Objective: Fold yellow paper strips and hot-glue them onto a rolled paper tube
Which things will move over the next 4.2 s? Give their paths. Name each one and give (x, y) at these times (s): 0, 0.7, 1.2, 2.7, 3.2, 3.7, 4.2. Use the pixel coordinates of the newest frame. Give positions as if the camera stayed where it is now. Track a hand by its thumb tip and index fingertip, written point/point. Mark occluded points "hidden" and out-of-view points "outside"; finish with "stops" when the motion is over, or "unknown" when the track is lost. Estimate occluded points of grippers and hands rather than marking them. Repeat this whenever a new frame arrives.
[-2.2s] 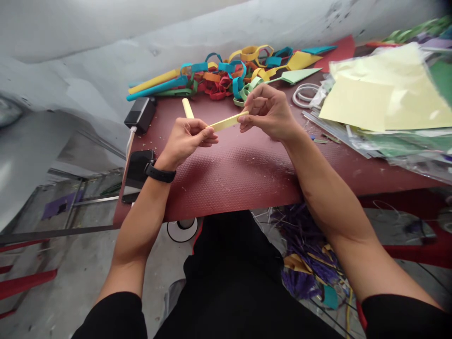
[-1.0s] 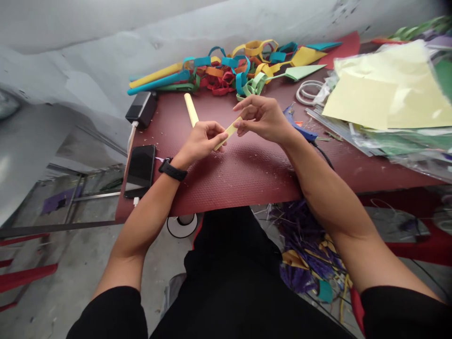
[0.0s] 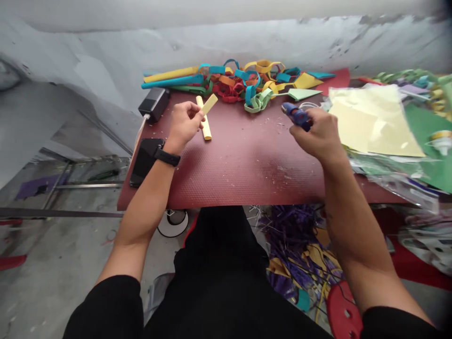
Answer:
folded yellow paper strip: (206, 108) (222, 120) stops
blue hot glue gun: (298, 116) (257, 123) (263, 117) (253, 128) (264, 119) (255, 128) (257, 126)
left hand: (206, 113)/(203, 116) (216, 124)/(219, 126) stops
right hand: (288, 130)/(294, 127) (249, 134)/(258, 135) (257, 128)/(266, 131) (248, 137)/(259, 136) (258, 129)/(269, 130) (247, 136)/(260, 136) (249, 134)/(261, 136)

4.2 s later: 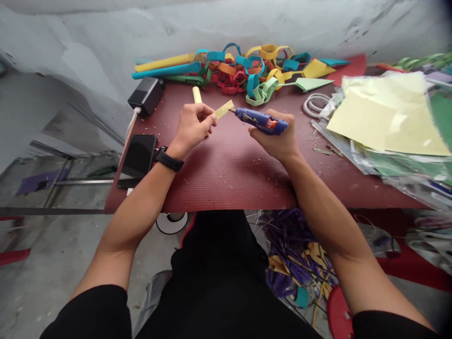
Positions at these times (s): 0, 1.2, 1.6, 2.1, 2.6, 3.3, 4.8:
folded yellow paper strip: (219, 112) (221, 114) (221, 113) (219, 115) (219, 116) (222, 114) (224, 121)
blue hot glue gun: (260, 121) (258, 122) (263, 116) (259, 119) (259, 120) (265, 115) (276, 113)
right hand: (250, 130)/(264, 132) (251, 131)/(263, 133) (257, 127)/(269, 128) (251, 129)/(262, 127) (249, 129)/(264, 130) (259, 126)/(271, 127) (260, 126)/(289, 100)

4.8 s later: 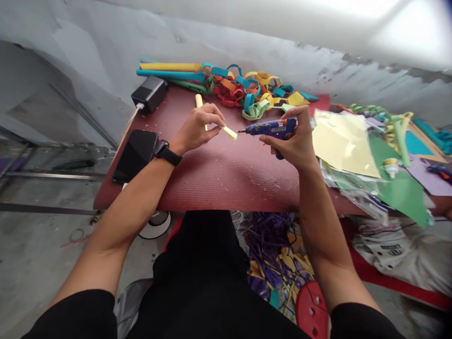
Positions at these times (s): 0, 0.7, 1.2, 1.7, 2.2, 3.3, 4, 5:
left hand: (221, 127)/(225, 129) (226, 132)/(227, 136) (225, 133)/(226, 135) (229, 136)/(226, 137) (229, 133)/(226, 135) (225, 130)/(225, 132) (226, 130)/(225, 133) (226, 136)/(225, 139)
right hand: (258, 138)/(282, 121) (260, 136)/(276, 122) (251, 139)/(263, 127) (253, 141)/(262, 131) (255, 145)/(264, 134) unknown

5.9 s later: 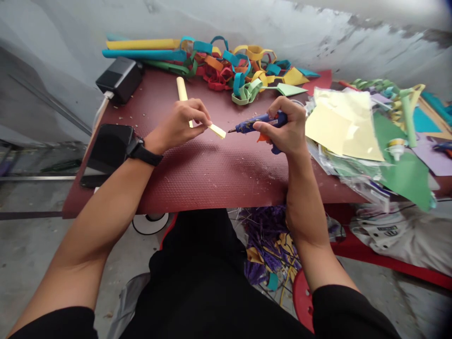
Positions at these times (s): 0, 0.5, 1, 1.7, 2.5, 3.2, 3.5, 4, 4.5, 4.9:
folded yellow paper strip: (214, 128) (212, 126) (213, 127) (215, 128) (216, 127) (196, 91) (187, 76) (170, 55) (200, 79) (201, 90)
rolled pale yellow paper tube: (183, 93) (183, 93) (183, 93) (183, 93) (183, 93) (183, 93) (183, 93) (203, 112) (239, 91) (261, 92)
blue hot glue gun: (261, 124) (272, 115) (259, 105) (253, 109) (255, 114) (263, 116) (264, 118) stops
left hand: (211, 127)/(211, 129) (209, 125)/(209, 128) (208, 124)/(210, 127) (214, 130)/(212, 129) (213, 130)/(214, 128) (195, 97)/(193, 90) (191, 77)/(182, 77) (169, 67)/(164, 63) (196, 85)/(189, 86) (194, 97)/(192, 97)
right hand: (250, 125)/(270, 121) (258, 130)/(281, 104) (246, 127)/(265, 88) (243, 129)/(258, 98) (243, 131)/(255, 101) (252, 119)/(263, 100) (217, 119)/(206, 102) (193, 115)/(190, 109) (222, 98)/(215, 62) (219, 104)/(213, 69)

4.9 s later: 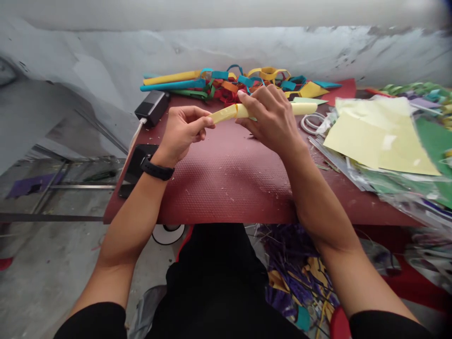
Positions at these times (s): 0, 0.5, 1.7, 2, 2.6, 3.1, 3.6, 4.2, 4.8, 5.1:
folded yellow paper strip: (220, 115) (215, 124) (215, 132) (216, 127) (213, 121) (232, 124) (221, 138) (219, 132) (234, 133) (243, 130)
rolled pale yellow paper tube: (277, 110) (279, 114) (266, 133) (267, 131) (263, 127) hidden hidden hidden (212, 127) (203, 125)
left hand: (214, 121)/(212, 120) (216, 127)/(216, 126) (229, 137)/(226, 137) (234, 135)/(226, 131) (241, 128)/(227, 130) (234, 130)/(228, 124) (237, 133)/(229, 134) (240, 136)/(229, 130) (230, 132)/(224, 127) (230, 130)/(223, 130)
right hand: (236, 123)/(230, 95) (234, 130)/(227, 107) (225, 136)/(232, 138) (226, 132)/(235, 136) (233, 128)/(232, 132) (228, 129)/(223, 122) (229, 128)/(225, 135) (229, 128)/(224, 135) (224, 136)/(217, 119) (226, 137)/(225, 127)

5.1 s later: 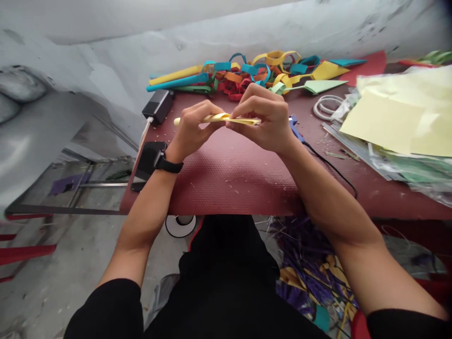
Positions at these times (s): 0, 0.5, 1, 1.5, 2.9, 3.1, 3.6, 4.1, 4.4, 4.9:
folded yellow paper strip: (244, 121) (243, 126) (243, 129) (236, 117) (227, 133) (227, 133) (227, 133) (227, 133) (226, 133) (220, 132)
rolled pale yellow paper tube: (203, 119) (198, 123) (192, 123) (191, 123) (199, 111) (199, 111) (199, 111) (199, 111) (197, 110) (193, 112)
blue hot glue gun: (295, 129) (295, 129) (295, 129) (295, 129) (295, 129) (295, 129) (295, 129) (295, 129) (271, 132) hidden
translucent glue stick: hidden hidden hidden hidden hidden hidden hidden (327, 97) (297, 117) (300, 94)
left hand: (229, 121)/(224, 122) (228, 128)/(230, 117) (227, 129)/(227, 121) (219, 127)/(221, 116) (223, 138)/(223, 130) (221, 140)/(222, 129) (225, 137)/(226, 126) (227, 135)/(228, 124) (223, 128)/(224, 120) (276, 113)/(271, 122)
right hand: (224, 128)/(225, 119) (224, 137)/(224, 132) (228, 148)/(235, 141) (230, 123)/(228, 119) (422, 148)/(440, 132) (357, 148)/(385, 121) (340, 141)/(347, 142) (314, 115)/(317, 119) (290, 135)/(297, 139) (271, 116)/(276, 126)

